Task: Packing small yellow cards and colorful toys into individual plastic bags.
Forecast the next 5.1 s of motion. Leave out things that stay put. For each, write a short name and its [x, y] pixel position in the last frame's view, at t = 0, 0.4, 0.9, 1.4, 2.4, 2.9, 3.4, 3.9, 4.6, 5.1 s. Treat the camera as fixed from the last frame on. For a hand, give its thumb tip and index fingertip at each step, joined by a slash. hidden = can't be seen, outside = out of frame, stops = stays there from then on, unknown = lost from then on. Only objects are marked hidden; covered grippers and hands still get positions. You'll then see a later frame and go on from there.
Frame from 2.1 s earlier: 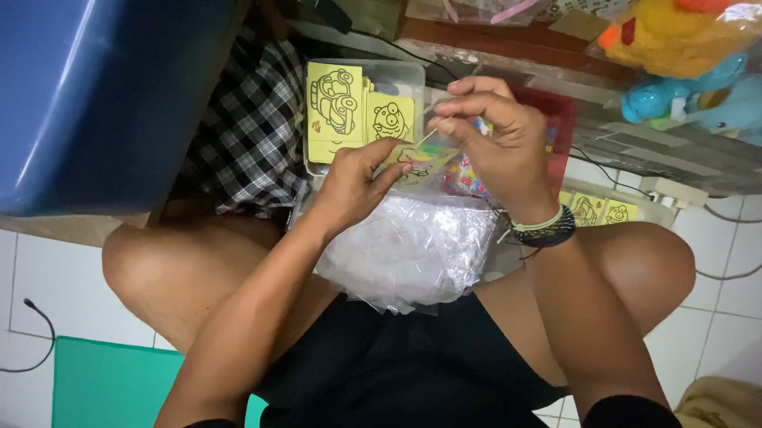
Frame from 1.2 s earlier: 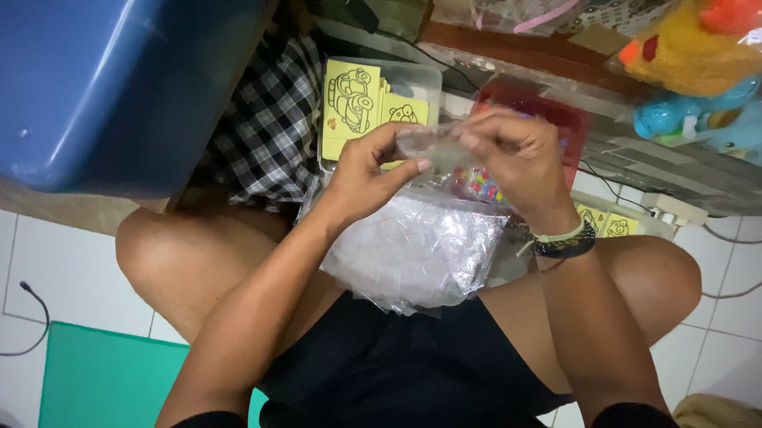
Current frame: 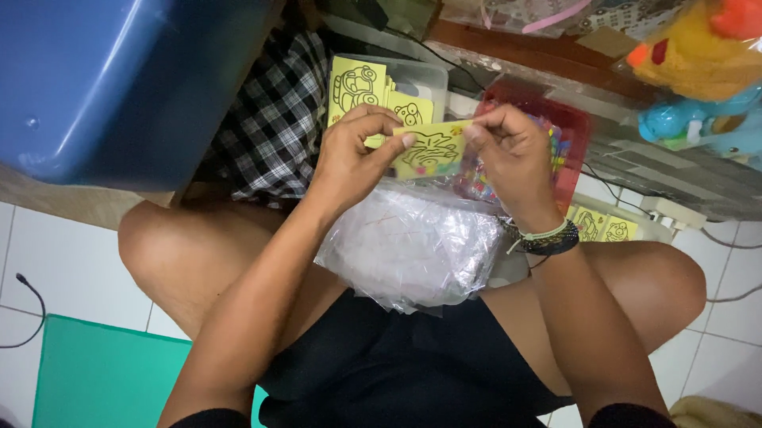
bagged yellow fish card with colored pieces: [430, 150] [430, 145] [570, 126] outside [561, 229] [566, 212] stops
small clear plastic bag: hidden hidden hidden hidden hidden hidden hidden [458, 94] [421, 129] [440, 132]
left hand: [406, 138]/[402, 133] [402, 136]/[397, 138] [420, 169]/[425, 161] [371, 184]/[377, 183] [377, 244]/[376, 228] [428, 239]/[430, 226] [424, 217]/[427, 211] [378, 73]/[420, 84] [409, 102]/[416, 85] [426, 138]/[429, 126]
right hand: [465, 127]/[467, 121] [458, 142]/[469, 134] [597, 116]/[608, 116] [753, 322]/[760, 330] [563, 236]/[562, 235] [590, 252]/[582, 252] outside [487, 114]/[487, 107] [423, 164]/[430, 133] [451, 134]/[457, 121]

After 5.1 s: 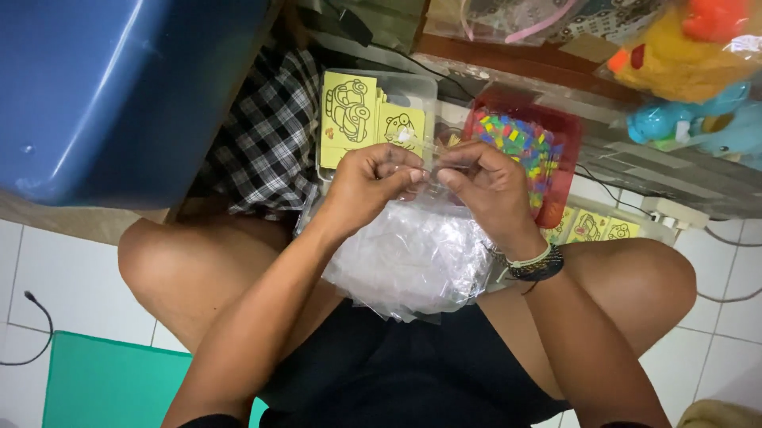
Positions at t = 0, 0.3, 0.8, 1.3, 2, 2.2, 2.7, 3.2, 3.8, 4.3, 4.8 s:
yellow fish card: [401, 127] [401, 127] [401, 127] [401, 127] [401, 127] [401, 127] [401, 127] [405, 127] [505, 91] [482, 94] [467, 113]
small clear plastic bag: [429, 170] [428, 172] [425, 182] [360, 89] [353, 86] [355, 86] [359, 87] [358, 89] [388, 116] [438, 154] [427, 169]
left hand: [416, 175]/[419, 163] [417, 185]/[417, 172] [413, 185]/[419, 170] [350, 107]/[347, 101] [346, 113]/[342, 98] [347, 111]/[344, 100] [351, 111]/[350, 99] [352, 110]/[350, 99] [376, 133]/[374, 125] [420, 170]/[422, 162] [416, 171]/[422, 159]
right hand: [439, 173]/[444, 161] [438, 180]/[442, 162] [430, 185]/[434, 179] [399, 175]/[390, 104] [399, 170]/[383, 118] [399, 156]/[400, 147] [395, 148]/[397, 146] [402, 158]/[404, 160] [540, 108]/[552, 71] [531, 103]/[543, 98] [518, 93]/[518, 88]

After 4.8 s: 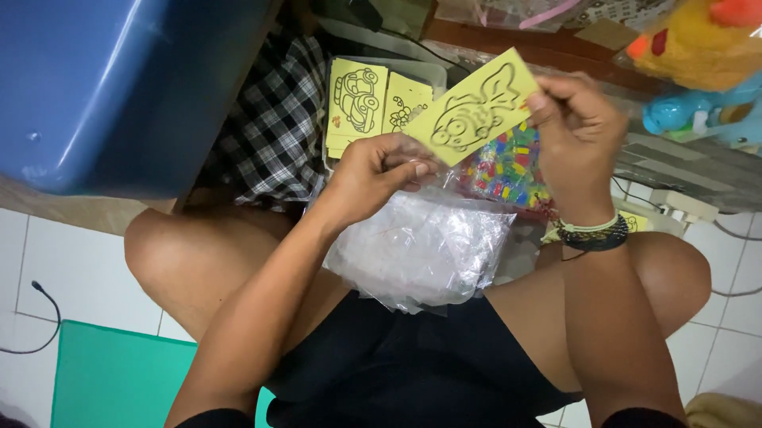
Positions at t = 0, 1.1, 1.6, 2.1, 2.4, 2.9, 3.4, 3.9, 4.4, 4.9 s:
yellow fish card: [473, 109] [416, 178] [394, 157] [396, 159] [413, 162] [443, 176] [425, 160] [377, 145] [371, 147] [439, 165]
small clear plastic bag: [435, 166] [422, 165] [404, 132] [401, 135] [416, 142] [435, 162] [418, 138] [396, 118] [403, 121] [432, 147]
strip of colorful pieces: hidden hidden hidden hidden [551, 112] [466, 142] [427, 127] [401, 103] [408, 106] [425, 170]
left hand: [423, 168]/[429, 156] [416, 169]/[421, 153] [394, 144]/[392, 134] [388, 145]/[387, 140] [399, 152]/[399, 144] [419, 175]/[421, 159] [412, 153]/[415, 139] [395, 135]/[394, 118] [396, 137]/[398, 122] [416, 153]/[419, 157]
right hand: [528, 90]/[529, 84] [448, 148]/[449, 142] [518, 130]/[515, 129] [527, 156]/[515, 153] [562, 120]/[567, 105] [480, 138]/[476, 125] [514, 102]/[516, 80] [473, 150]/[463, 144] [482, 132]/[480, 130] [557, 98]/[564, 96]

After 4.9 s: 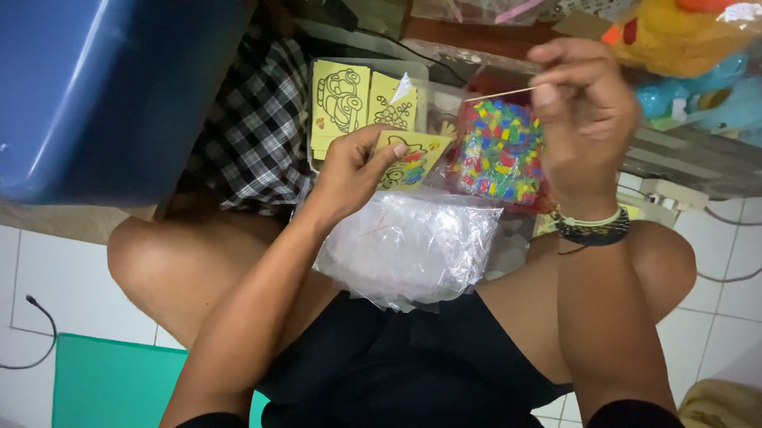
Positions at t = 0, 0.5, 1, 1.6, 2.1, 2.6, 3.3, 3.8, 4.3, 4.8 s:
yellow fish card: [410, 160] [416, 168] [413, 168] [412, 169] [415, 169] [411, 158] [413, 155] [417, 138] [616, 101] [665, 251]
small clear plastic bag: [418, 143] [424, 153] [420, 154] [422, 155] [417, 152] [415, 144] [413, 155] [417, 138] [616, 101] [665, 251]
strip of colorful pieces: [412, 166] [412, 177] [406, 181] [407, 191] [404, 187] [402, 183] [407, 177] [422, 171] [674, 173] [636, 265]
wooden toothpick: [502, 94] [456, 130] [454, 140] hidden hidden hidden hidden hidden hidden hidden
left hand: [401, 149]/[406, 153] [407, 161]/[411, 158] [406, 163]/[407, 165] [404, 158]/[412, 152] [399, 140]/[415, 142] [394, 139]/[401, 106] [390, 144]/[382, 139] [387, 132]/[380, 138] [387, 191]/[393, 186] [353, 227]/[354, 203]
right hand: [535, 88]/[542, 85] [479, 119]/[482, 117] [475, 132]/[476, 128] [437, 161]/[457, 87] [441, 142]/[447, 151] [446, 120]/[476, 80] [440, 128]/[446, 130] [442, 128]/[452, 122] [711, 135]/[749, 129] [664, 259]/[671, 260]

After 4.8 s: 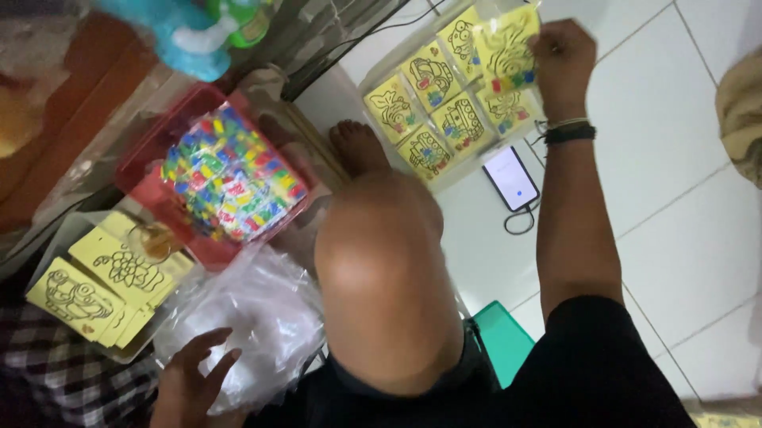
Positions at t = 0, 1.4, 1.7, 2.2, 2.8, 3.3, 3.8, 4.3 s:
yellow fish card: [508, 50] [339, 174] stops
small clear plastic bag: [508, 50] [339, 174] stops
wooden toothpick: hidden hidden hidden [178, 335] [150, 291] hidden hidden hidden
small clear plastic bag: hidden hidden hidden hidden hidden [186, 335] [163, 353] [149, 346]
left hand: [236, 361]/[226, 337] [232, 348]/[234, 337] [241, 339]/[243, 335] [189, 342]/[174, 343] [210, 326]/[203, 315] [189, 344]/[183, 339] [140, 363]/[116, 351] [158, 361]/[115, 346]
right hand: [534, 41]/[537, 37] [407, 43]/[405, 39] [173, 318]/[154, 306] [189, 332]/[176, 339] [144, 276]/[133, 280] [187, 333]/[159, 325] [177, 341]/[169, 335] [151, 334]/[174, 330]

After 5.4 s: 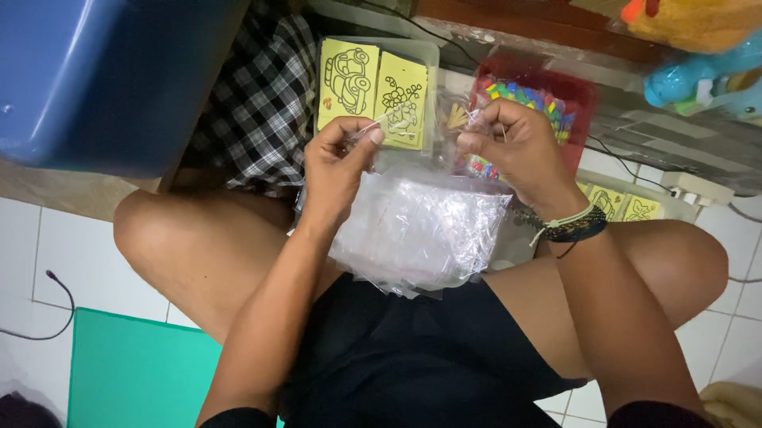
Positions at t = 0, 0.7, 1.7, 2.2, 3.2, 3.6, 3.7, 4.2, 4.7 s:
small clear plastic bag: [419, 140] [416, 139] [445, 148] [440, 115] [431, 125] [344, 63] [333, 51] [323, 33] [385, 82]
yellow flower pot card: [401, 102] [401, 102] [401, 102] [401, 102] [401, 102] [401, 102] [401, 102] [459, 59] outside
left hand: [380, 134]/[375, 126] [359, 124]/[350, 116] [330, 95]/[322, 79] [440, 135]/[402, 57] [418, 116]/[421, 120] [338, 56]/[343, 57] [330, 51]/[336, 52] [324, 47]/[333, 56] [378, 89]/[386, 98]
right hand: [453, 140]/[471, 130] [466, 136]/[483, 123] [480, 116]/[488, 116] [469, 96]/[476, 38] [448, 113]/[452, 106] [421, 108]/[418, 92] [400, 121]/[404, 96] [426, 92]/[417, 82] [598, 19]/outside

